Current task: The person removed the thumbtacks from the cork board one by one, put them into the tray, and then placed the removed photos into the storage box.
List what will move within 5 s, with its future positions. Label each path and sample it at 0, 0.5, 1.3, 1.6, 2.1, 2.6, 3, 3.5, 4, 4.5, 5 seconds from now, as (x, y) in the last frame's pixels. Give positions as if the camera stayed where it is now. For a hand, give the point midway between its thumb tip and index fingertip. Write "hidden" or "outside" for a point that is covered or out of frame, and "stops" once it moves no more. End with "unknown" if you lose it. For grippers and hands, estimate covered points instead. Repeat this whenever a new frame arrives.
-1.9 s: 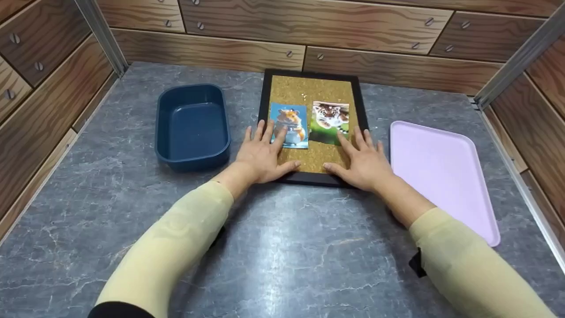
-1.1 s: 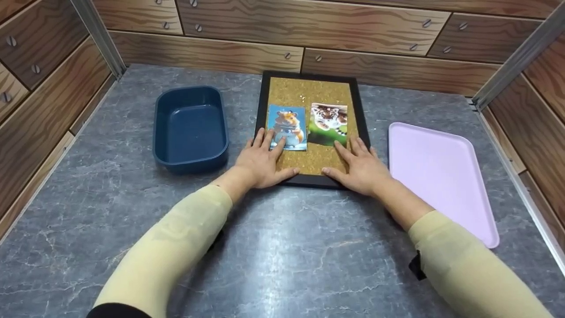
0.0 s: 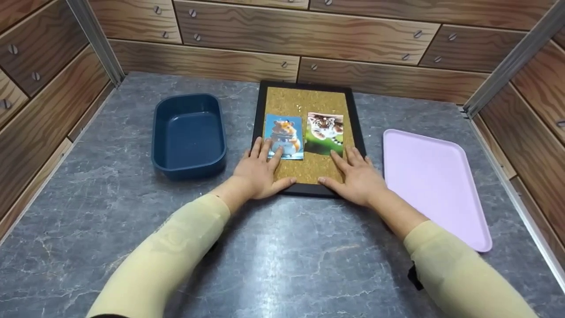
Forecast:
black-framed cork board: hidden hidden (306, 146) hidden hidden hidden hidden hidden (307, 159) stops

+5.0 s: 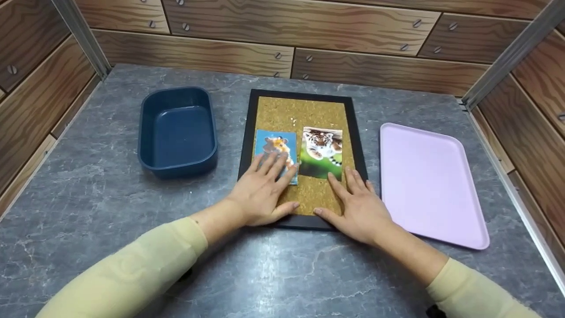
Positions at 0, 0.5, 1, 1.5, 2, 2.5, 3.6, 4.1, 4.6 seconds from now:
left hand: (306, 186) (317, 189) stops

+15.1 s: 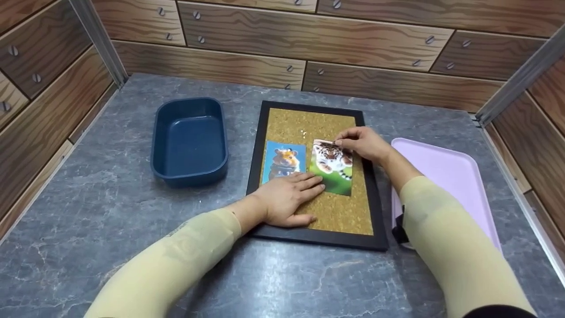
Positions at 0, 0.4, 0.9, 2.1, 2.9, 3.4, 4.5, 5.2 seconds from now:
small metal thumbtack: (335, 141) (335, 139) (337, 139) (361, 138) (384, 143) (397, 146) (411, 158) (409, 166)
right hand: (342, 147) (342, 145) (344, 144) (369, 143) (391, 148) (402, 150) (416, 163) (412, 170)

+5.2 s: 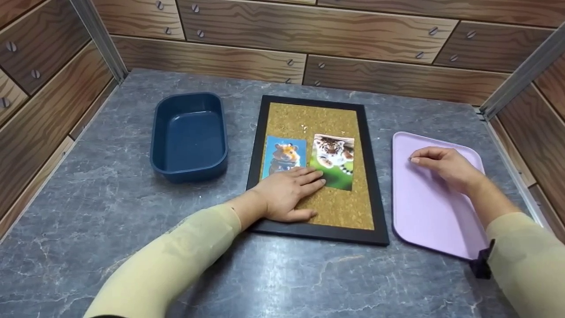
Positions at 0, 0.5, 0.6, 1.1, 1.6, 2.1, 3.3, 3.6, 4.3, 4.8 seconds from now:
small metal thumbtack: (411, 160) (409, 163) (409, 163) (406, 166) (403, 169) (402, 169) (402, 169) (402, 169) hidden hidden
right hand: (414, 164) (413, 166) (412, 167) (412, 168) (410, 170) (410, 168) (400, 142) (386, 138) (364, 136) (359, 139)

